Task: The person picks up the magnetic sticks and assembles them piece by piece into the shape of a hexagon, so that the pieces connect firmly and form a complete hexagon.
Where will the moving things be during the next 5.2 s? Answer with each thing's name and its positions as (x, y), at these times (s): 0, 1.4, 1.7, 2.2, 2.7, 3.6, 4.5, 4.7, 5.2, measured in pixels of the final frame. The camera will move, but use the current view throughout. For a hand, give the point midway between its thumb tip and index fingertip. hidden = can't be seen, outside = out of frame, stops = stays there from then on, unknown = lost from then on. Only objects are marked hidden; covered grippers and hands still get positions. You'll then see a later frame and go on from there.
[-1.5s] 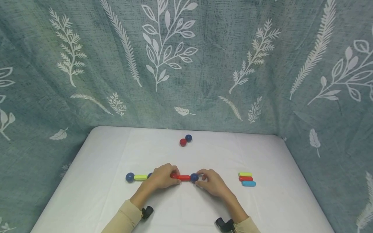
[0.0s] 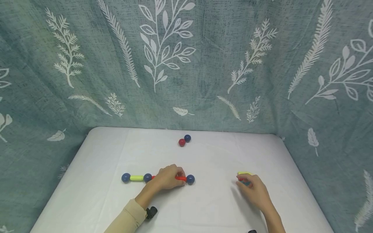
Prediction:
magnetic stick and ball chain: (160, 178) (159, 178) (159, 179) (159, 178) (157, 178) (147, 179) stops
light blue magnetic stick: (247, 184) (232, 180) (218, 180) (205, 180) (198, 179) (189, 178) stops
right hand: (239, 177) (233, 179) (220, 178) (209, 178) (202, 177) (192, 175) (193, 135) stops

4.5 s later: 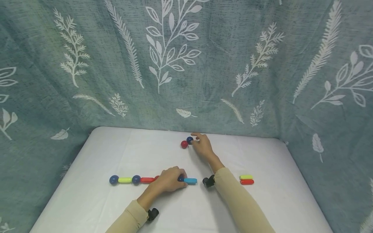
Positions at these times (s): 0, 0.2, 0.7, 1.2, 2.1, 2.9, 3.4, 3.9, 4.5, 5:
magnetic stick and ball chain: (148, 181) (148, 181) (148, 181) (148, 181) (148, 180) (148, 181) (148, 181) (148, 179) (148, 173) (151, 169)
light blue magnetic stick: (191, 181) (191, 180) (190, 181) (191, 181) (191, 181) (191, 181) (190, 181) (190, 178) (189, 174) (189, 169)
dark blue magnetic ball: (190, 140) (190, 140) (191, 140) (199, 137) (204, 172) (202, 183) (201, 181) (201, 178) (199, 176) (198, 171)
left hand: (191, 180) (191, 180) (190, 180) (191, 180) (191, 181) (191, 180) (186, 179) (163, 177) (156, 173) (157, 170)
right hand: (195, 137) (194, 137) (194, 138) (202, 136) (208, 170) (205, 180) (204, 178) (204, 175) (202, 173) (203, 168)

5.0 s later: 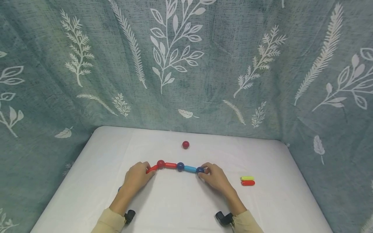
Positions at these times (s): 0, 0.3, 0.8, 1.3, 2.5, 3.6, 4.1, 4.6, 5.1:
magnetic stick and ball chain: (153, 168) (156, 171) (154, 170) (154, 170) (157, 180) (155, 186) (157, 192) stops
light blue magnetic stick: (191, 169) (191, 166) (190, 167) (190, 167) (187, 166) (175, 165) stops
dark blue magnetic ball: (200, 171) (200, 171) (200, 170) (200, 170) (197, 171) (185, 167) stops
left hand: (158, 170) (159, 171) (154, 173) (158, 171) (176, 202) (188, 198) (185, 162) stops
right hand: (204, 168) (204, 168) (203, 168) (203, 168) (200, 168) (189, 164) (190, 164) (191, 164) (205, 165)

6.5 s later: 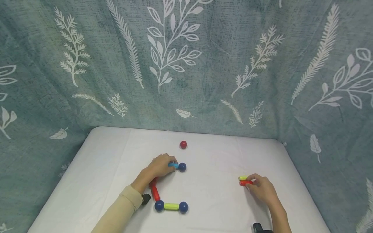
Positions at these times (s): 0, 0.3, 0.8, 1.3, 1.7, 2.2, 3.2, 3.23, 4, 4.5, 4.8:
red magnetic stick: (246, 183) (246, 184) (232, 177) (212, 172) (201, 170) (193, 170) stops
right hand: (249, 180) (248, 182) (234, 177) (215, 172) (204, 169) (197, 170) (196, 167) (196, 166) (190, 142) stops

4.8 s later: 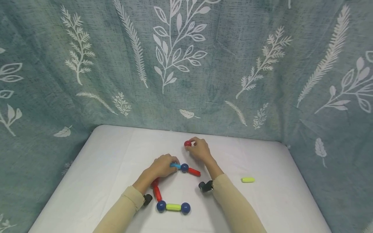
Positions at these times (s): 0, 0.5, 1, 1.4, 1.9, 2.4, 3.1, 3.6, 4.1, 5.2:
red magnetic ball: (188, 144) (196, 154) (207, 169) (208, 177) (205, 177) (202, 176) (197, 174) stops
left hand: (183, 165) (183, 166) (183, 165) (184, 165) (184, 165) (188, 166) (192, 168) stops
right hand: (192, 144) (200, 153) (210, 167) (211, 175) (207, 176) (204, 174) (203, 171) (229, 172) (248, 176) (249, 179)

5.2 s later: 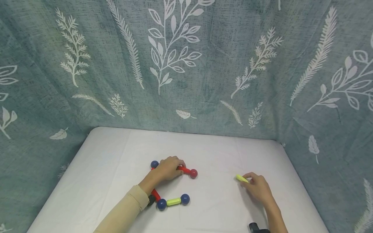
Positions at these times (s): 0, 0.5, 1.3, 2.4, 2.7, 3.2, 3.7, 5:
yellow-green magnetic stick: (242, 179) (231, 178) (207, 181) (197, 181) (196, 182) (195, 183) (192, 184) (191, 184)
left hand: (188, 169) (188, 169) (189, 169) (188, 167) (188, 167) (186, 189) (192, 199) (161, 174)
right hand: (245, 177) (234, 177) (211, 179) (201, 181) (199, 182) (198, 182) (196, 183) (197, 171)

